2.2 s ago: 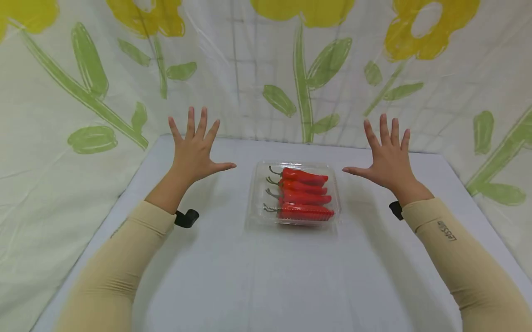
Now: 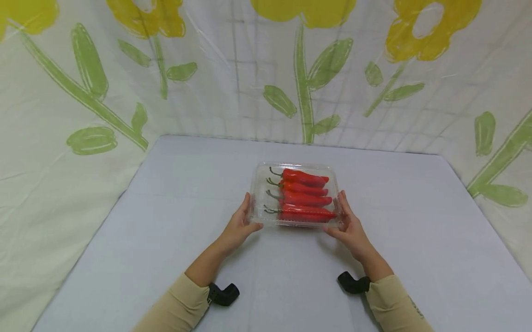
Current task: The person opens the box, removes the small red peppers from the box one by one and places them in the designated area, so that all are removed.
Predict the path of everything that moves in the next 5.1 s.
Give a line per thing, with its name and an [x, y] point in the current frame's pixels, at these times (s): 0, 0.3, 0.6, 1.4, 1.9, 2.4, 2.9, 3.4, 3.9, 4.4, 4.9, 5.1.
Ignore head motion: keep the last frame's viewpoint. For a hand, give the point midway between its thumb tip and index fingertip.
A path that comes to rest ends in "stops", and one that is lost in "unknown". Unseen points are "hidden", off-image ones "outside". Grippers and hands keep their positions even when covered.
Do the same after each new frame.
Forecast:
right hand: [328, 209] [329, 210] [329, 210] [330, 210] [332, 212] [334, 213] [334, 212] [334, 211] [340, 163] [329, 161] [327, 166] [327, 168]

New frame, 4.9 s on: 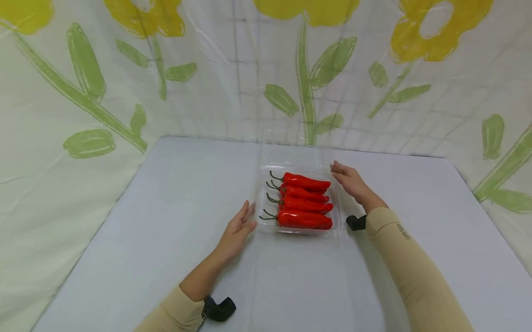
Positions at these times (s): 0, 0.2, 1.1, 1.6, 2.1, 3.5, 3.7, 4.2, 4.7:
left hand: [249, 212] [248, 215] [248, 191] [250, 198] stops
right hand: [330, 168] [330, 171] [317, 172] [303, 185] [296, 187] [296, 185] [297, 185] [303, 179] [307, 177]

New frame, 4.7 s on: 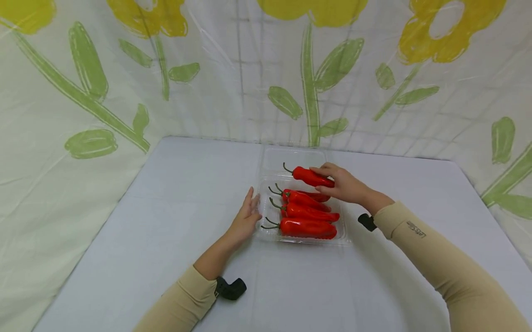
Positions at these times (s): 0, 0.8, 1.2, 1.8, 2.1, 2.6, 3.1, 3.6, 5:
small red pepper: [313, 178] [338, 166] [352, 165] [353, 166] [348, 168] [345, 169] stops
right hand: [310, 180] [336, 169] [349, 166] [349, 167] [345, 168] [340, 170] [345, 164] [333, 172] [299, 202]

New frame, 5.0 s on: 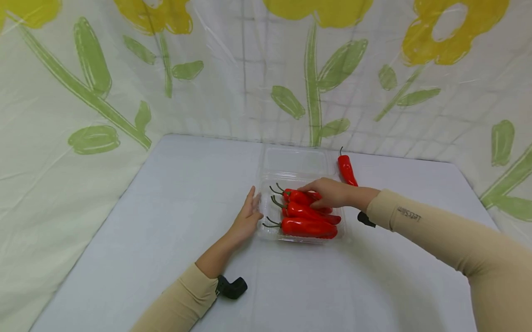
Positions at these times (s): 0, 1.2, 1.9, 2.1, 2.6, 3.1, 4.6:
small red pepper: [306, 198] [308, 197] [309, 192] [314, 189] [332, 180] [349, 175] [371, 164]
right hand: [301, 201] [303, 202] [305, 192] [310, 189] [331, 182] [347, 175] [368, 163]

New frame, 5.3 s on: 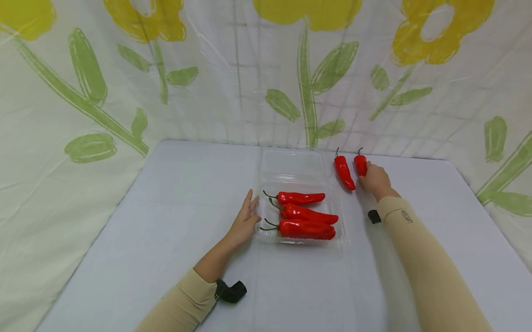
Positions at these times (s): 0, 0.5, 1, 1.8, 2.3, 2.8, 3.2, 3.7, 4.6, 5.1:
small red pepper: [308, 214] [308, 214] [308, 214] [308, 214] [308, 214] [308, 214] [309, 214] [308, 213] [309, 210] [316, 190]
right hand: [362, 171] [361, 172] [360, 176] [340, 175] [318, 192] [305, 204] [297, 208] [295, 213] [302, 212] [310, 188]

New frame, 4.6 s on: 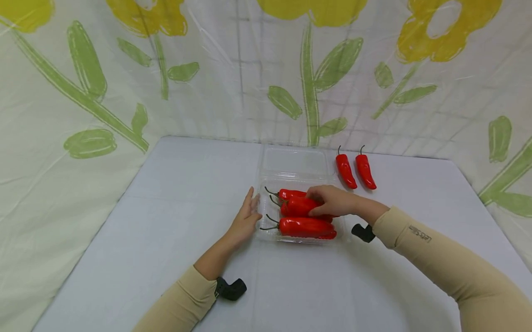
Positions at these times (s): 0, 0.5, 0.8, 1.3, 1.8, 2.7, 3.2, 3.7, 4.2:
small red pepper: [311, 208] [317, 188] [335, 183] [351, 185] [363, 188] [390, 182] [396, 178] [396, 172] [392, 169]
right hand: [303, 210] [312, 187] [331, 179] [351, 180] [362, 182] [392, 175] [396, 170] [396, 165] [393, 164]

